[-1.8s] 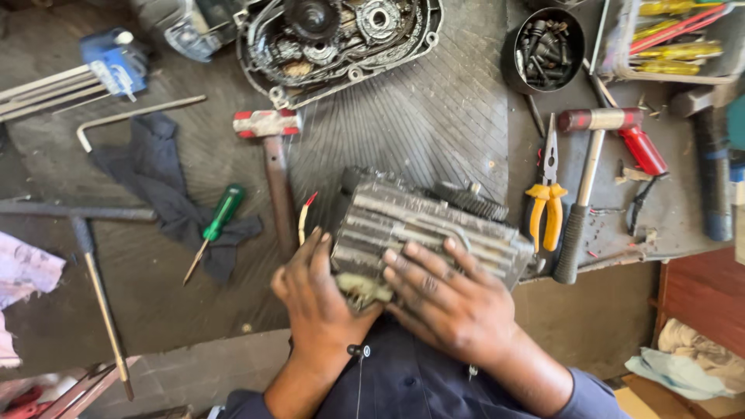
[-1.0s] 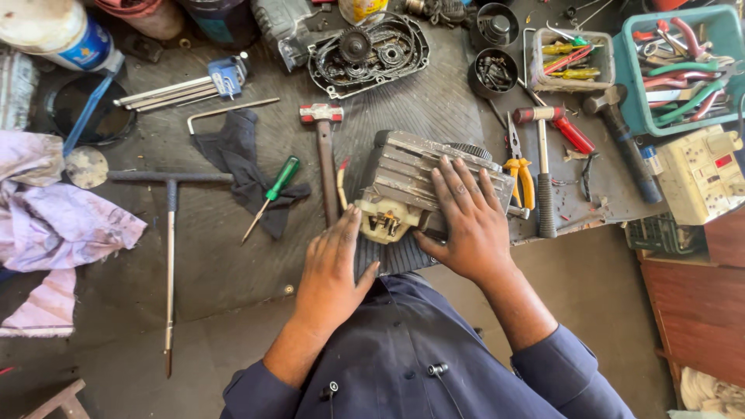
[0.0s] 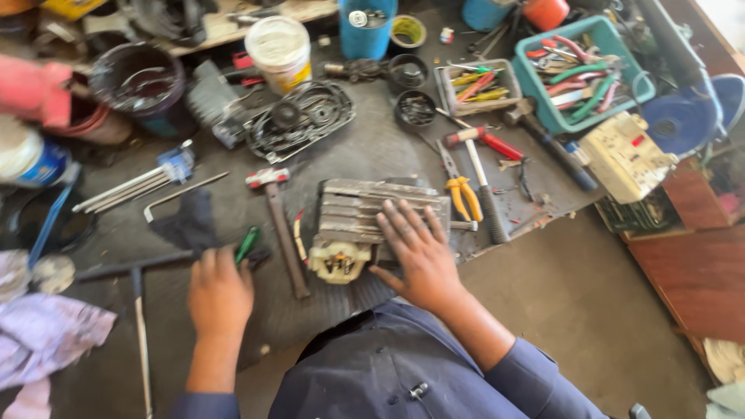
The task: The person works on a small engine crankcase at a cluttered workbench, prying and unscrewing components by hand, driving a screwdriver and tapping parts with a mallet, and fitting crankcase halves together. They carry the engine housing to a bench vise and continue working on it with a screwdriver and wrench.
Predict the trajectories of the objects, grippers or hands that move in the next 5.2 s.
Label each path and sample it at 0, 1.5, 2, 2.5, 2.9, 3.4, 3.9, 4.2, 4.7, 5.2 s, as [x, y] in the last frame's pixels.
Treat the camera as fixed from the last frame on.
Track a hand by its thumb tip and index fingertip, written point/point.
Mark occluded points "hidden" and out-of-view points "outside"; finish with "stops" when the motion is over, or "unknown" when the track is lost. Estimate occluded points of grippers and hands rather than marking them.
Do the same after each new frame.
red-handled screwdriver: [487, 137] outside outside hidden hidden hidden hidden hidden hidden hidden
long green-handled screwdriver with yellow shaft: hidden hidden hidden hidden [313, 278] [366, 320] [380, 333] [371, 319] [378, 254] [384, 201]
left hand: [249, 258]/[234, 244] [276, 265]/[271, 254] [254, 307]/[240, 294] [339, 274]/[317, 239] [360, 269]/[343, 256] [364, 394]/[362, 349] [383, 418]/[378, 373] [368, 384]/[367, 353] [369, 146]/[384, 182] [383, 76]/[388, 116]
right hand: [372, 270]/[382, 212] outside outside unknown

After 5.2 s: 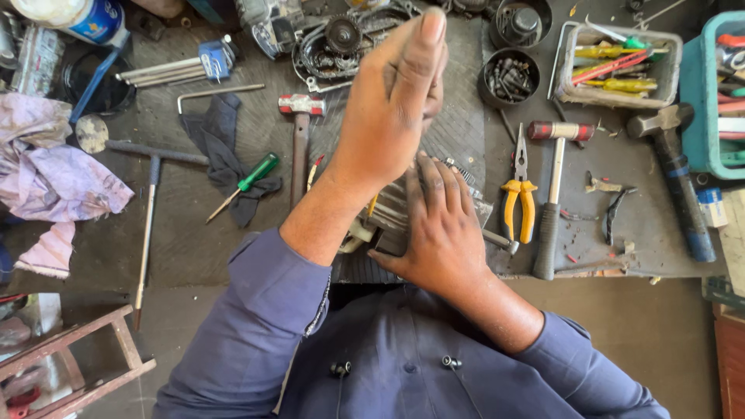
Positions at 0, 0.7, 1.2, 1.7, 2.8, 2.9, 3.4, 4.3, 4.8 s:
finned grey metal crankcase housing: [402, 207] [409, 222] stops
long green-handled screwdriver with yellow shaft: [374, 203] [394, 144] [399, 136] [399, 139] [398, 136] [394, 150] [397, 139] [402, 147] [389, 155]
red-faced mallet with steel shaft and black grip: [554, 190] [555, 187] [630, 92] [591, 6] outside [560, 75] [587, 1] [568, 25] [596, 16]
left hand: [426, 24]/[428, 85] [425, 44]/[432, 87] [408, 48]/[432, 89] [413, 49]/[433, 90] [422, 45]/[433, 84] [424, 45]/[436, 83] [419, 48]/[433, 88] [423, 63]/[436, 100] [398, 70]/[418, 106]
right hand: [375, 253]/[414, 163] [528, 230]/[563, 212] [623, 162]/[611, 157] [645, 35]/[627, 76] [631, 31]/[640, 88] [604, 77]/[610, 113] [613, 28]/[619, 78] [598, 34]/[613, 79] [621, 58]/[629, 100]

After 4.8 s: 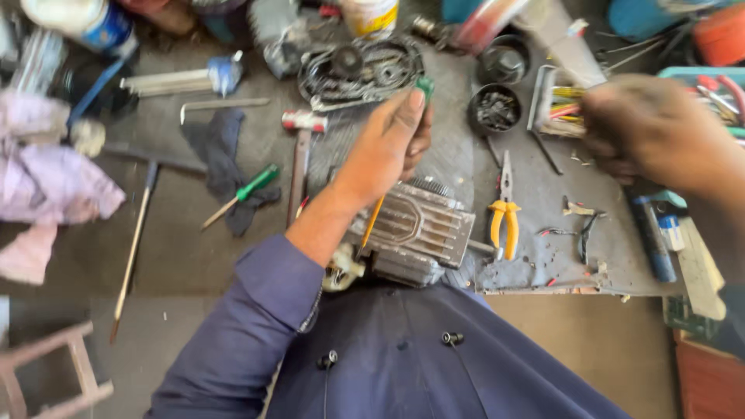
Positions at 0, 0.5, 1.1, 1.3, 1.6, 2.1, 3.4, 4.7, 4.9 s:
finned grey metal crankcase housing: [413, 230] [413, 230] [376, 239] [367, 239] [363, 230] [371, 230] [376, 234] stops
cream plastic motor stator assembly: [341, 268] [341, 268] [303, 306] [291, 305] [274, 312] [263, 347] outside outside outside
long green-handled screwdriver with yellow shaft: [391, 169] [169, 251] [175, 210] stops
red-faced mallet with steel shaft and black grip: [576, 58] [599, 210] [585, 225] stops
left hand: [411, 90]/[425, 124] [226, 226]/[221, 202] [362, 295]/[293, 246] [358, 277]/[298, 240] [353, 282]/[297, 248] [350, 321]/[287, 293] outside outside outside
right hand: [597, 94]/[604, 130] [584, 238]/[600, 235] [391, 297]/[407, 231] [357, 283]/[361, 196] [358, 265]/[363, 193] [371, 273]/[361, 198] outside outside outside

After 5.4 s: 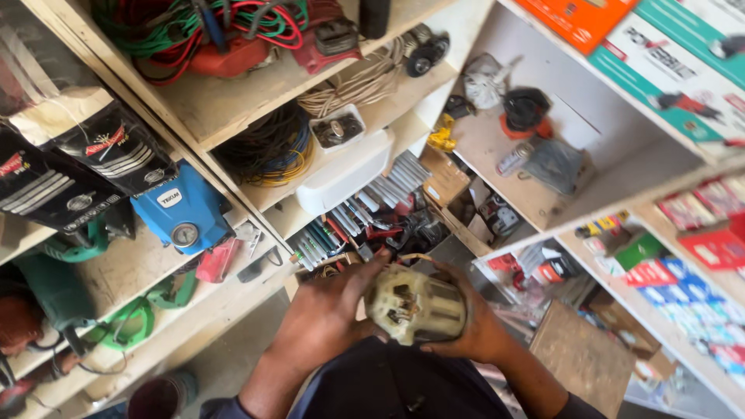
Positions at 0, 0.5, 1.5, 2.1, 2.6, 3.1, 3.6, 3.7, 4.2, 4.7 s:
cream plastic motor stator assembly: [414, 305] [484, 186] hidden hidden hidden hidden hidden hidden hidden hidden
left hand: [384, 337]/[379, 257] [486, 209]/[488, 163] [372, 393]/[362, 390] outside outside unknown
right hand: [428, 353]/[439, 268] [461, 229]/[466, 178] [379, 155]/[398, 104] outside unknown

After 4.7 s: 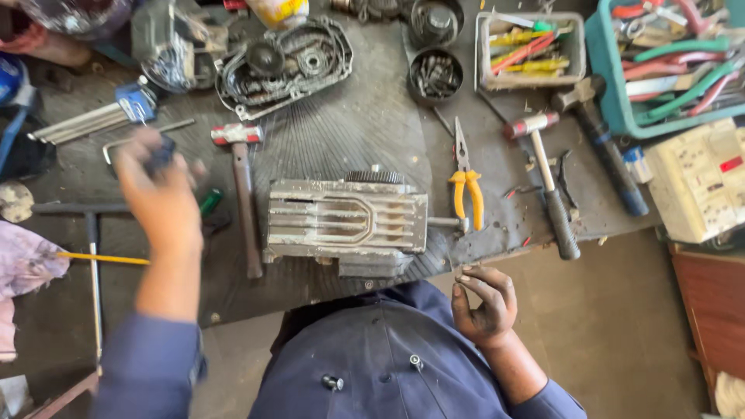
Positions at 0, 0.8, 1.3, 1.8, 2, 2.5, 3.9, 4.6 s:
finned grey metal crankcase housing: [347, 223] [347, 211] [375, 180] [375, 177] [372, 179] [335, 209] [336, 193] [320, 205]
left hand: [179, 148]/[151, 121] [283, 247]/[261, 218] [330, 183]/[300, 200] [322, 180]/[298, 193] [321, 188]/[294, 205] [281, 247]/[253, 241] [269, 197]/[246, 227] [255, 165]/[236, 175]
right hand: [455, 279]/[464, 274] [369, 285]/[355, 218] [420, 158]/[412, 133] [408, 144]/[401, 121] [406, 152]/[401, 129] [374, 262]/[373, 217] [377, 227]/[357, 128] [322, 256]/[353, 151]

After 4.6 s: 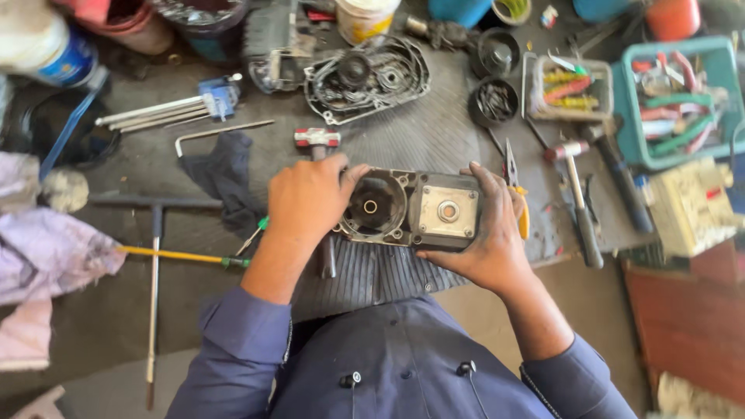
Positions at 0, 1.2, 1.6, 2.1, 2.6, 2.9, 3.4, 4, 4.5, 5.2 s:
finned grey metal crankcase housing: [407, 209] [469, 206] [465, 213] [448, 253] [426, 225] [440, 210] [424, 216] [420, 220] [424, 222] [464, 237]
long green-handled screwdriver with yellow shaft: [189, 256] [189, 256] [189, 256] [189, 256] [189, 256] [189, 256] [196, 260] [237, 260] [283, 242] [467, 181]
red-headed club hammer with brown handle: [320, 157] [320, 157] [320, 157] [320, 157] [320, 157] [320, 157] [320, 157] [320, 157] [316, 186] [661, 141]
left hand: [364, 168]/[336, 176] [472, 249]/[496, 151] [463, 245]/[471, 153] [487, 263]/[464, 180] [418, 188]/[424, 166] [412, 221]/[423, 189] [214, 261]/[217, 238] [289, 239]/[263, 233] [324, 247]/[293, 232] [512, 181]/[504, 178]
right hand: [425, 255]/[478, 161] [476, 249]/[514, 177] [477, 247]/[499, 158] [494, 277]/[491, 190] [467, 233]/[489, 162] [463, 236]/[468, 183] [465, 251]/[465, 209] [509, 217]/[523, 193] [503, 227]/[507, 196] [639, 174]/[643, 151]

